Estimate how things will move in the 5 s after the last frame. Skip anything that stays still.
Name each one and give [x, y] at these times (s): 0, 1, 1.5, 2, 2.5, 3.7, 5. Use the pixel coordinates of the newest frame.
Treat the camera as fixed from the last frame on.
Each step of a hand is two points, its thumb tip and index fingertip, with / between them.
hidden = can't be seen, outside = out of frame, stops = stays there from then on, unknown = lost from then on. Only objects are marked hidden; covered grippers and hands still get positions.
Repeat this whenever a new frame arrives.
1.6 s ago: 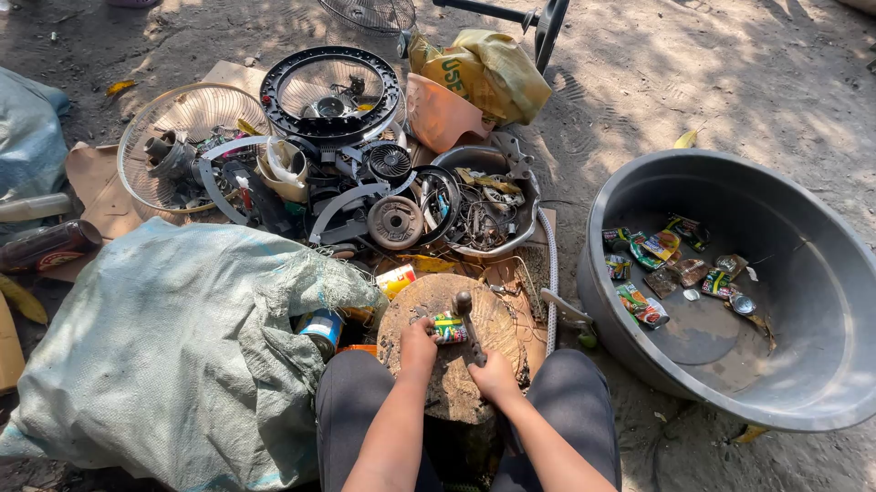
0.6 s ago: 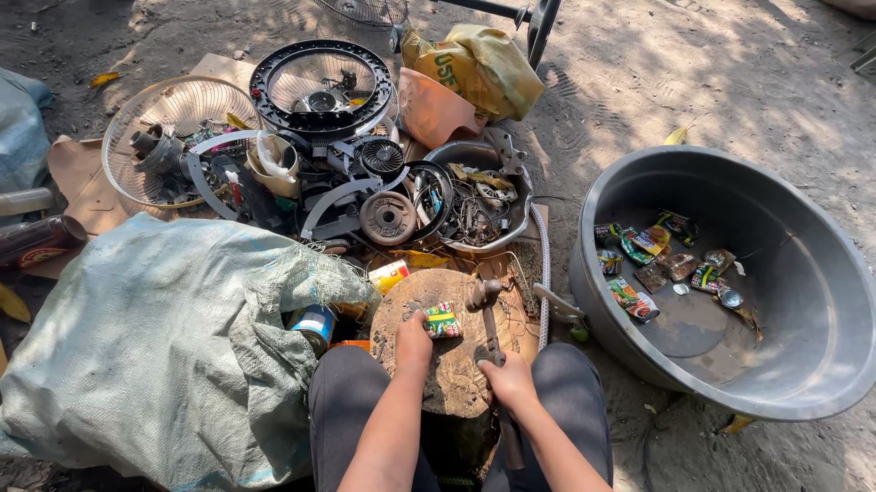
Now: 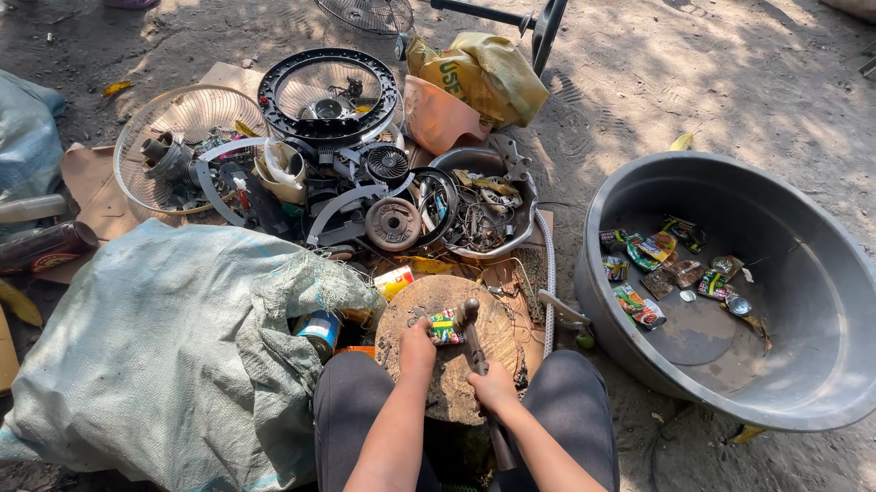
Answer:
rusty metal hammer: [476, 358] [491, 358] [497, 361] [500, 346] [485, 351] [504, 349] [500, 356]
left hand: [426, 338]/[432, 324] [429, 341]/[430, 326] [438, 342]/[434, 325] [440, 340]/[436, 326] [439, 341]/[435, 328] [447, 357]/[433, 322] [438, 340]/[435, 338]
right hand: [473, 378]/[478, 383] [497, 381]/[497, 383] [495, 382]/[497, 388] [493, 373]/[498, 378] [481, 377]/[484, 382] [504, 378]/[505, 383] [496, 378]/[498, 380]

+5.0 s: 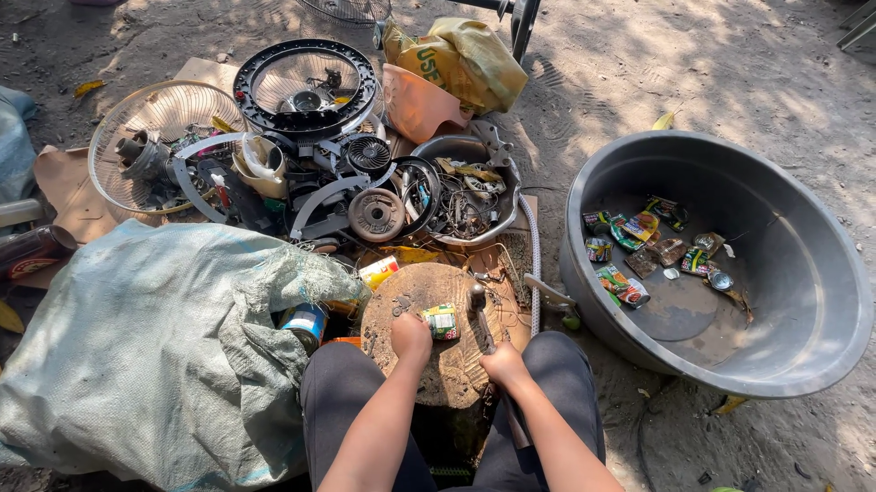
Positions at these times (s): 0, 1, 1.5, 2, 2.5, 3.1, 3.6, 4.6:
rusty metal hammer: [487, 339] [474, 345] [490, 325] [471, 343] [463, 339] [476, 335] [482, 350] [468, 347]
right hand: [484, 360]/[487, 362] [468, 367]/[470, 370] [475, 342]/[476, 350] [468, 365]/[470, 371] [459, 362]/[459, 368] [468, 358]/[470, 362] [477, 370]/[479, 378] [462, 367]/[466, 372]

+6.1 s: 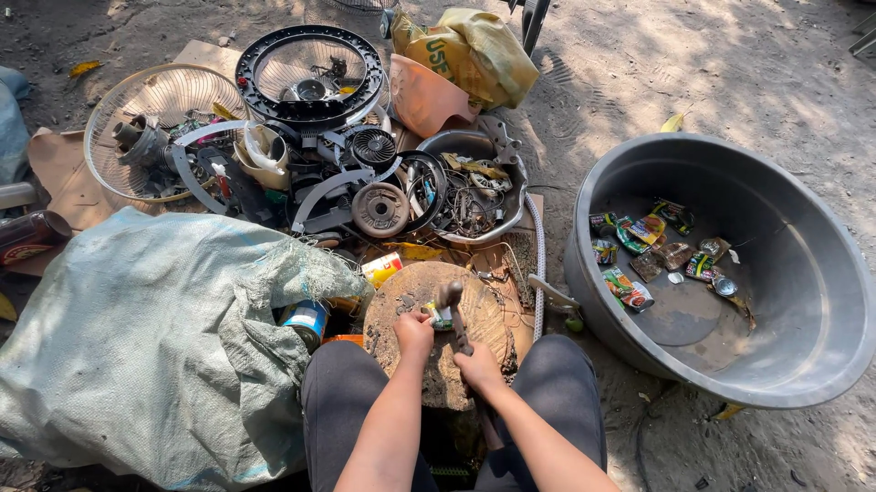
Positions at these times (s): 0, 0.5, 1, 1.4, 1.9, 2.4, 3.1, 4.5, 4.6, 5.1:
rusty metal hammer: [463, 338] [484, 329] [469, 348] [472, 326] [478, 337] [466, 352] [464, 339] [475, 338] [477, 329] [471, 355]
right hand: [459, 360]/[457, 360] [473, 351]/[473, 353] [470, 372]/[469, 378] [464, 345]/[469, 347] [471, 362]/[473, 367] [462, 375]/[467, 385] [461, 363]/[461, 357] [468, 365]/[476, 369] [470, 355]/[479, 359] [473, 380]/[482, 391]

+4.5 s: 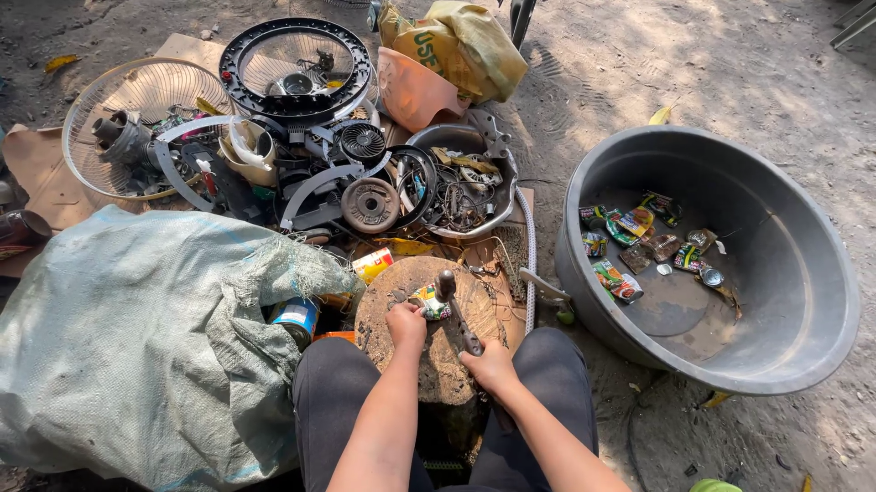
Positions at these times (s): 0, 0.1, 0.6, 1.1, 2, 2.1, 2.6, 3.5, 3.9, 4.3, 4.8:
crushed green can with yellow stripe: [430, 302] [433, 302] [429, 300] [430, 303] [429, 304] [424, 304] [434, 305] [430, 324] [419, 295] [424, 313] [431, 310]
left hand: [421, 313]/[419, 311] [421, 312]/[419, 311] [418, 313]/[420, 315] [420, 315]/[418, 314] [420, 314]/[418, 312] [420, 313]/[418, 312] [419, 312]/[421, 294] [433, 352]/[419, 315] [426, 307]/[416, 294] [406, 303]/[397, 298] [418, 316]/[415, 314]
right hand: [460, 359]/[468, 362] [462, 349]/[471, 352] [465, 374]/[474, 384] [460, 337]/[465, 346] [456, 352]/[462, 360] [458, 360]/[465, 366] [470, 358]/[481, 367] [475, 360]/[479, 375] stops

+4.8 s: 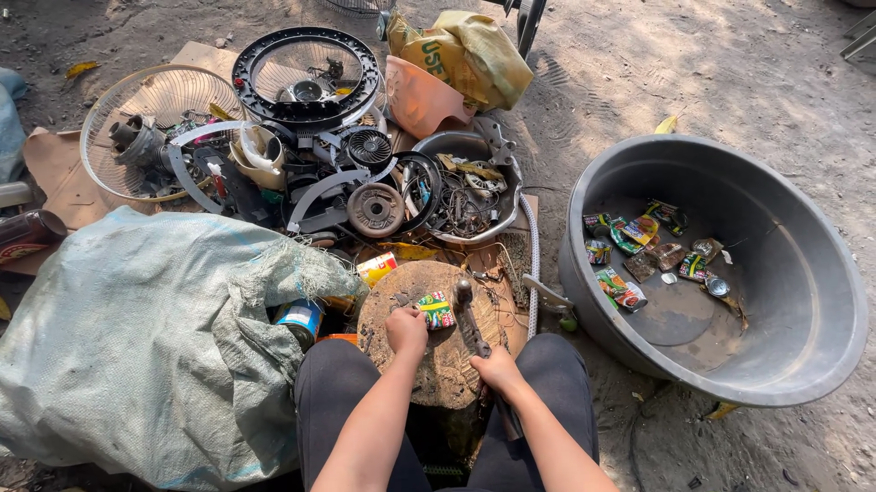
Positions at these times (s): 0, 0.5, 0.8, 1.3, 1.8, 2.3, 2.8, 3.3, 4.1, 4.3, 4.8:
rusty metal hammer: [476, 338] [480, 327] [471, 320] [475, 325] [466, 337] [474, 331] [476, 335] [468, 347] [461, 341] stops
right hand: [476, 363]/[478, 377] [477, 352]/[482, 362] [464, 342]/[466, 350] [470, 349]/[476, 360] [464, 361]/[470, 370] [465, 353]/[470, 362] [475, 360]/[482, 372] [467, 374]/[473, 384] [460, 363]/[466, 372] stops

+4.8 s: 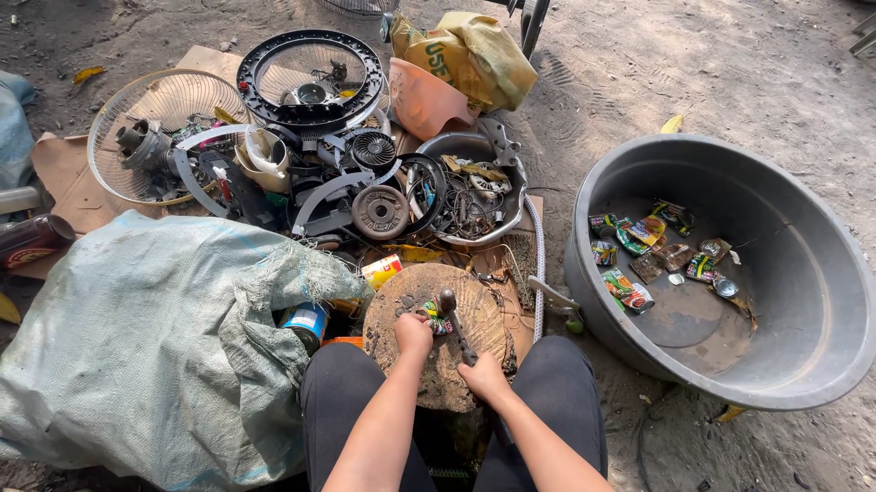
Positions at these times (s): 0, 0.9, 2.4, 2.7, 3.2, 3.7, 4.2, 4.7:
rusty metal hammer: [463, 343] [464, 339] [466, 357] [476, 329] [467, 334] [472, 320] [468, 329] [463, 335]
right hand: [460, 369]/[466, 378] [465, 367]/[470, 374] [471, 388]/[477, 398] [473, 354]/[477, 362] [469, 360]/[476, 365] [470, 344]/[475, 351] [470, 357]/[476, 364] [464, 361]/[469, 363]

